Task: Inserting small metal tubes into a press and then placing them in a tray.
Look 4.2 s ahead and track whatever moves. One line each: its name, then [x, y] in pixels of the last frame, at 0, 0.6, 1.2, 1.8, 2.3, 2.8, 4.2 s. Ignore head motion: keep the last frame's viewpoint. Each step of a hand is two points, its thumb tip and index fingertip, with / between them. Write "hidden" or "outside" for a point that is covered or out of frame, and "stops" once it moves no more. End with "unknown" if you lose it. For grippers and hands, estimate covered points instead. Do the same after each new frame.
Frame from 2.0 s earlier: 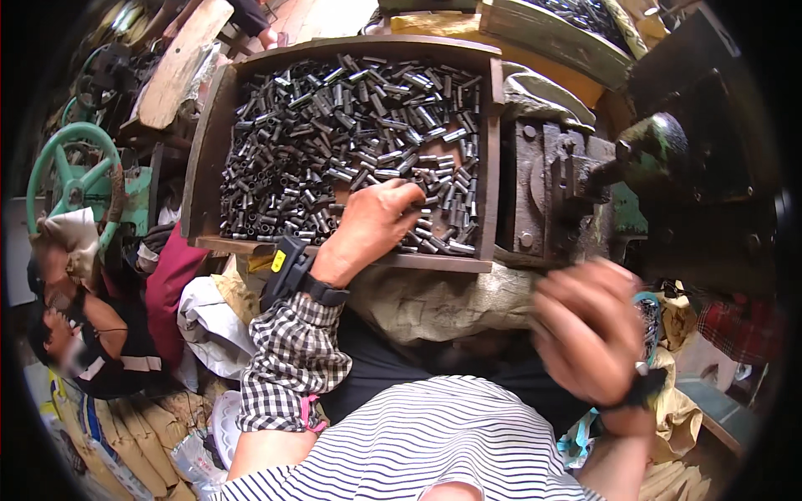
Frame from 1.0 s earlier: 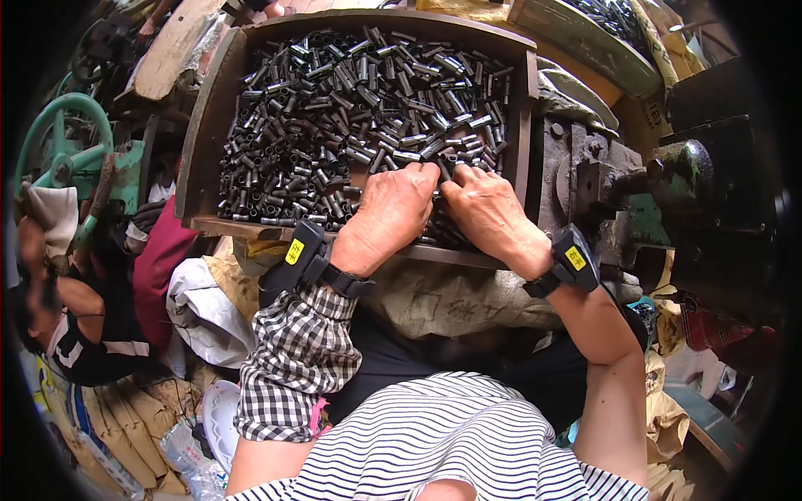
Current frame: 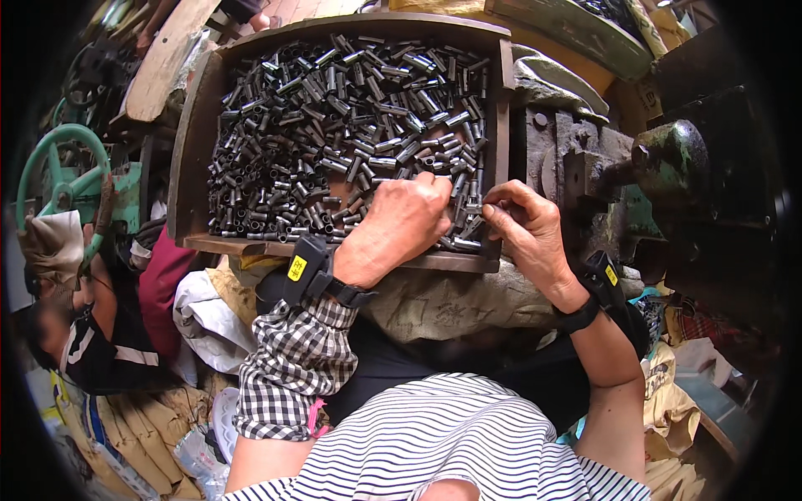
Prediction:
small dark metal tube: hidden [457, 200] [474, 220] [420, 203] hidden hidden [455, 197]
left hand: [441, 214]/[435, 198] [451, 195]/[464, 193] [481, 225]/[490, 198] [419, 198]/[432, 185] [428, 225]/[420, 213] [429, 211]/[415, 202] [461, 199]/[463, 191]
right hand: [484, 214]/[489, 203] [494, 206]/[490, 202] [499, 210]/[497, 201] [469, 239]/[469, 235] [463, 233]/[464, 235] [458, 222]/[457, 211] [495, 205]/[497, 198]

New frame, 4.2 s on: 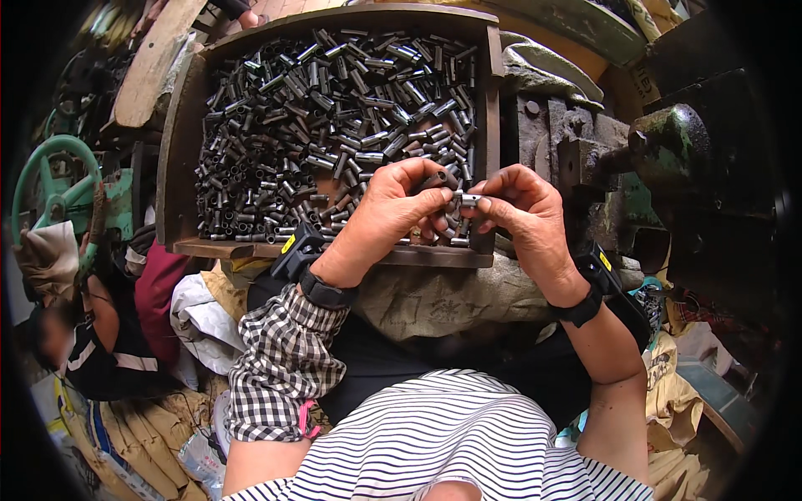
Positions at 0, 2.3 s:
left hand: [450, 192]/[452, 183] [385, 162]/[384, 155]
right hand: [486, 197]/[488, 189] [612, 398]/[644, 367]

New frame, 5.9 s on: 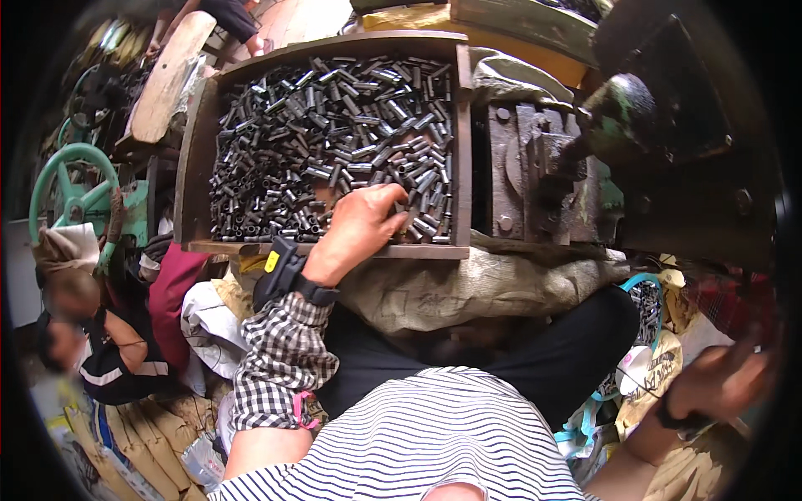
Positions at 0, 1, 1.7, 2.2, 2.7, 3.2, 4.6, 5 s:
small shiny metal tube: hidden [438, 200] [444, 196] [442, 196] [445, 197] [444, 193] [382, 169] hidden
small dark metal tube: hidden hidden [424, 193] [429, 193] [430, 195] [429, 191] [373, 183] [386, 187]
left hand: [401, 213]/[399, 198] [417, 198]/[409, 191] [416, 182]/[427, 182] [422, 184]/[432, 184] [425, 183]/[433, 188] [422, 181]/[429, 186] [369, 166]/[384, 155] [381, 200]/[387, 182]

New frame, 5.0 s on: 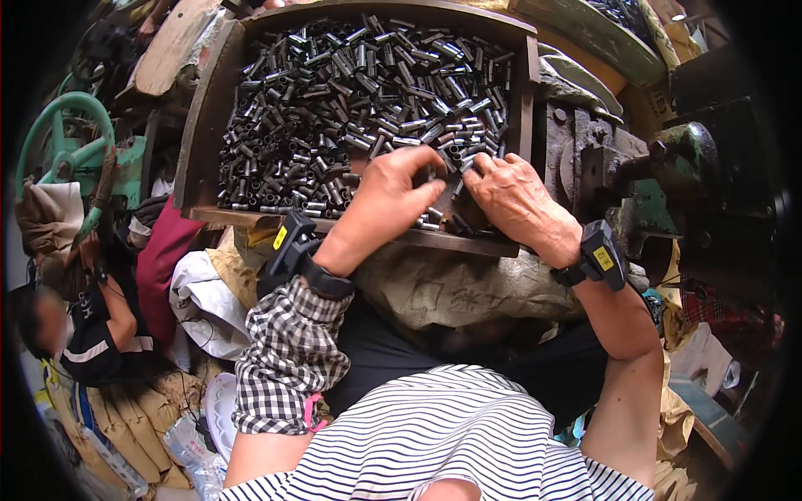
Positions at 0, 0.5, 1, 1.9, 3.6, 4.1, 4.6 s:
press handwheel wrapped in red plaid cloth: [729, 319] [729, 319] [729, 319] [729, 319] [749, 316] [761, 318] [771, 319]
small dark metal tube: [439, 169] [454, 177] [469, 185] [483, 184] [546, 166] [566, 164] [576, 166]
small shiny metal tube: hidden [498, 194] [496, 193] [501, 189] [561, 167] [579, 166] [585, 169]
left hand: [429, 182]/[437, 163] [430, 184]/[433, 180] [469, 189]/[476, 185] [478, 175]/[484, 176] [552, 165]/[548, 160] [569, 158]/[567, 159] [582, 166]/[576, 161]
right hand: [481, 188]/[477, 180] [504, 199]/[503, 189] [513, 189]/[509, 189] [520, 189]/[521, 185] [730, 325]/[746, 319] unknown

